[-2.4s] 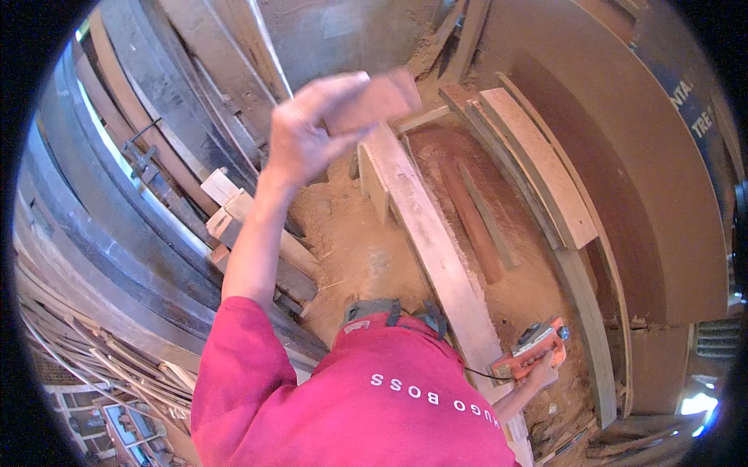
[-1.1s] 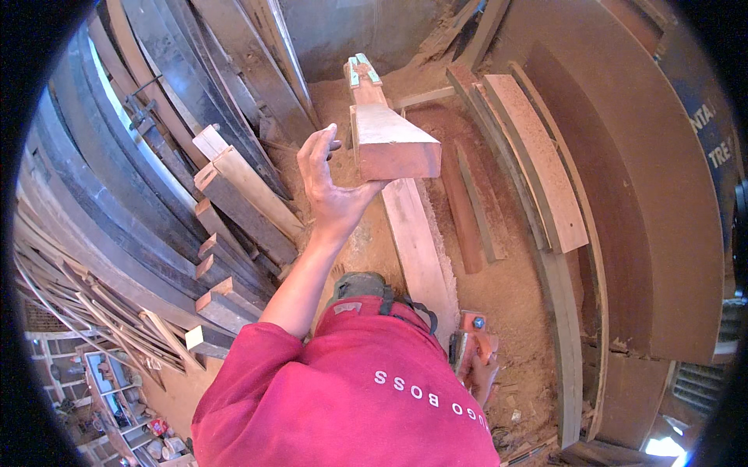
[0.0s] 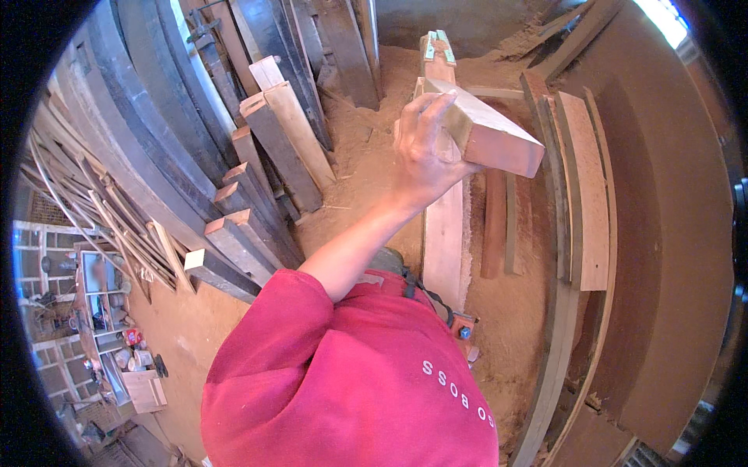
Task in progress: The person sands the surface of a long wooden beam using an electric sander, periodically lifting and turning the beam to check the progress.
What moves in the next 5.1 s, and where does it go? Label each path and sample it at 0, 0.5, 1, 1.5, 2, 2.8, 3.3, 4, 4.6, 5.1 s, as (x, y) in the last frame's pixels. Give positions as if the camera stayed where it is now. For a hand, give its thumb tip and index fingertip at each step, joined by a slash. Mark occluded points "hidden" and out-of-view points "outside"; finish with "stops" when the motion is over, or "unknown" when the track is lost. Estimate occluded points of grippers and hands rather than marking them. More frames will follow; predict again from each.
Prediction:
long wooden beam: (477, 121) (478, 123) (427, 172) (430, 147) (435, 164) (433, 145) (430, 157) (433, 135) (436, 161) (433, 158)
orange electric planer/sander: hidden hidden (452, 342) (462, 342) (452, 244) (451, 184) (443, 246) (444, 165) (433, 211) (430, 196)
left hand: (481, 162)/(451, 93) (479, 158)/(446, 91) (414, 248)/(406, 252) (413, 203)/(408, 215) (393, 203)/(407, 218) (394, 198)/(411, 218) (391, 200)/(409, 221) (389, 197)/(409, 214) (396, 194)/(419, 212) (389, 202)/(411, 216)

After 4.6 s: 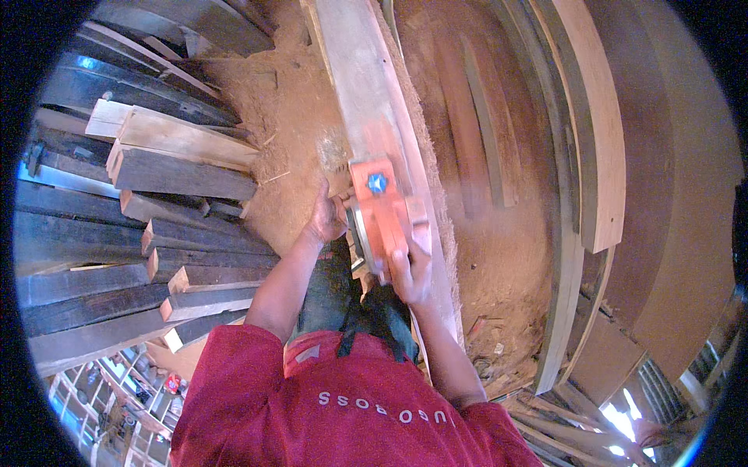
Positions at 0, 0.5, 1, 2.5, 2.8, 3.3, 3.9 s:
long wooden beam: (365, 105) (359, 101) (357, 94) (354, 79) (360, 113) (349, 71) (367, 120)
orange electric planer/sander: (383, 216) (372, 194) (369, 199) (396, 158) (425, 254) (386, 136) (396, 247)
left hand: (326, 176)/(365, 186) (321, 188)/(357, 194) (319, 191)/(358, 198) (320, 198)/(354, 200) (319, 195)/(354, 198) (316, 200)/(353, 203) (313, 175)/(350, 176)
right hand: (393, 250)/(391, 238) (383, 226)/(391, 207) (381, 217)/(385, 226) (420, 161)/(409, 157) (444, 289)/(437, 293) (403, 137)/(399, 139) (406, 288)/(401, 277)

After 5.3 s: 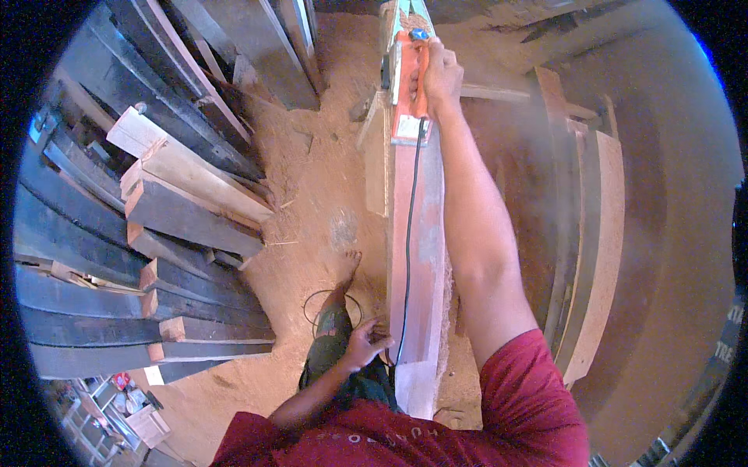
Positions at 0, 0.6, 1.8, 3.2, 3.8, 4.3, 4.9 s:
long wooden beam: (416, 204) (412, 220) (409, 281) (420, 290) (429, 211) (421, 221) (429, 220)
orange electric planer/sander: (410, 82) (409, 303) (414, 203) (424, 387) (434, 288) (441, 121) (442, 99)
left hand: (392, 341)/(386, 321) (344, 293)/(372, 303) (363, 292)/(380, 294) (374, 320)/(381, 316) (385, 333)/(383, 315) (385, 343)/(382, 322) (378, 330)/(383, 324)
right hand: (431, 41)/(425, 53) (431, 313)/(419, 305) (436, 182)/(422, 194) (438, 418)/(424, 412) (451, 296)/(435, 298) (455, 96)/(441, 114) (467, 58)/(457, 69)

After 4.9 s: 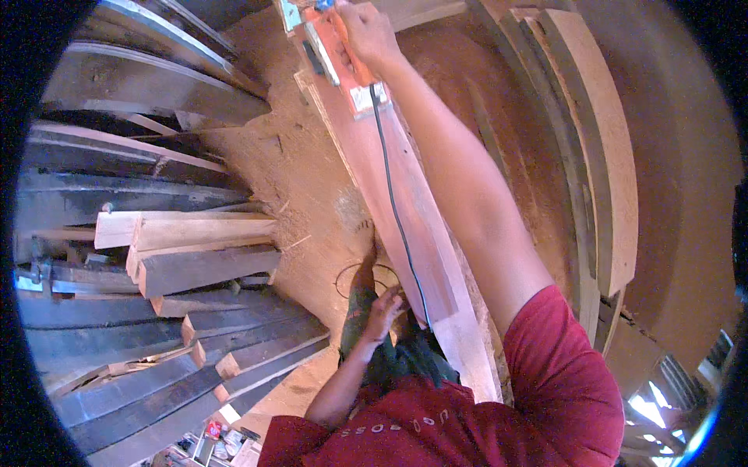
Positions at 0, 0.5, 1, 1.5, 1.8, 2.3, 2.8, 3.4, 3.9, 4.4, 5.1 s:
long wooden beam: (389, 175) (402, 217) (418, 250) (465, 241) (471, 229) (458, 231) (413, 240) (375, 107) stops
orange electric planer/sander: (342, 53) (449, 310) (520, 359) (533, 351) (532, 350) (529, 350) (473, 352) (442, 340) (412, 253) (444, 343) (392, 220)
left hand: (398, 298)/(403, 288) (376, 284)/(396, 279) (403, 357)/(418, 339) (461, 457)/(475, 419) (465, 459)/(480, 424) (429, 448)/(463, 402) (390, 286)/(384, 274) (341, 327)/(339, 327) (338, 321)/(339, 318) (334, 331)/(334, 329) (318, 325)/(322, 325)
right hand: (339, 1)/(344, 15) (467, 323)/(459, 302) (534, 379)/(522, 375) (545, 371)/(535, 365) (547, 368)/(537, 362) (546, 369)/(536, 357) (487, 374)/(476, 362) (451, 368)/(447, 350) (420, 250)/(412, 243) (458, 371)/(450, 359) (398, 214)/(401, 224)

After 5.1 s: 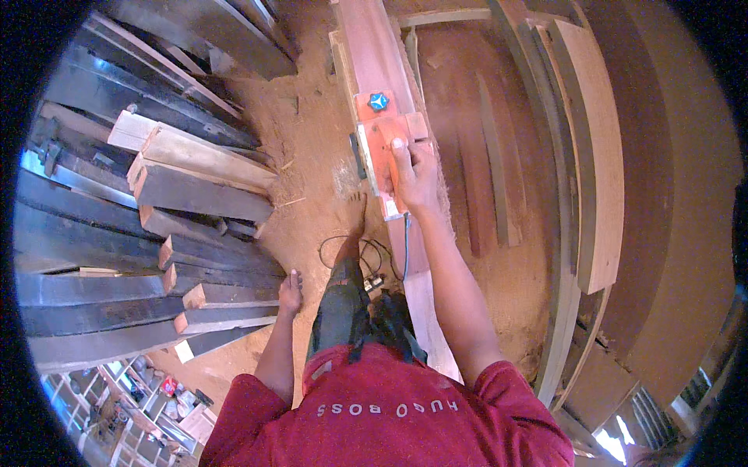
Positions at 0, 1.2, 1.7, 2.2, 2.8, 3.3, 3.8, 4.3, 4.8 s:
long wooden beam: (381, 82) (381, 82) (381, 82) (381, 82) (381, 82) (381, 82) (395, 102) (401, 114) (399, 142)
orange electric planer/sander: (386, 149) (372, 82) (432, 289) (408, 138) (373, 8) (385, 5) (536, 333) (518, 376) (537, 344)
left hand: (293, 271)/(296, 275) (277, 257)/(284, 261) (302, 264)/(305, 266) (274, 216)/(276, 223) (272, 199)/(276, 207) (307, 145)/(302, 136) (392, 162)/(410, 162) (398, 178)/(398, 178) (378, 184)/(383, 143)
right hand: (392, 141)/(393, 159) (390, 58)/(388, 60) (450, 319)/(436, 320) (422, 146)/(413, 154) outside/(378, 13) outside (573, 352)/(556, 332) (548, 408)/(545, 384) (569, 369)/(557, 349)

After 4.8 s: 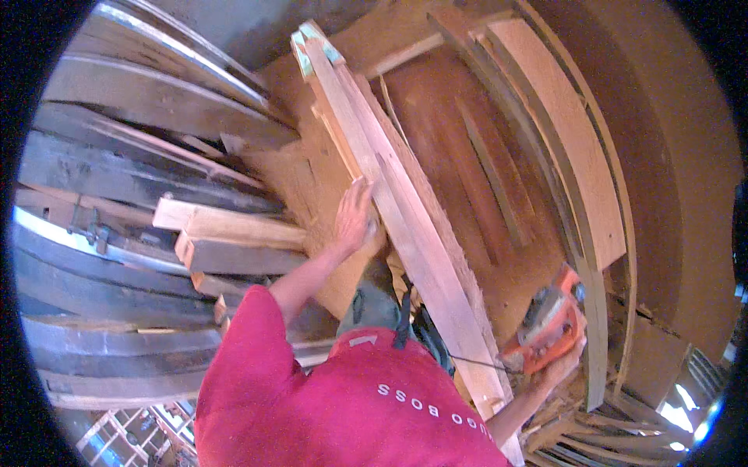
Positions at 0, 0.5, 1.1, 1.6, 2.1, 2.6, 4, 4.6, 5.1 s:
long wooden beam: (376, 187) (381, 197) (350, 135) (386, 203) (367, 160) (374, 171) (347, 138) stops
orange electric planer/sander: (549, 323) (537, 314) (517, 304) (503, 297) (405, 229) (344, 109) (380, 193) (340, 113) (347, 139)
left hand: (380, 222)/(373, 189) (420, 266)/(388, 251) (417, 196)/(347, 158) (433, 266)/(395, 241) (403, 279)/(389, 253) (397, 268)/(397, 246) (372, 281)/(372, 280) (353, 253)/(368, 259) (331, 263)/(345, 268)
right hand: (585, 338)/(573, 323) (566, 324)/(550, 322) (541, 318)/(532, 316) (529, 310)/(514, 313) (421, 236)/(417, 242) (347, 87)/(353, 94) (393, 191)/(391, 184) (338, 90)/(343, 92) (352, 121)/(358, 113)

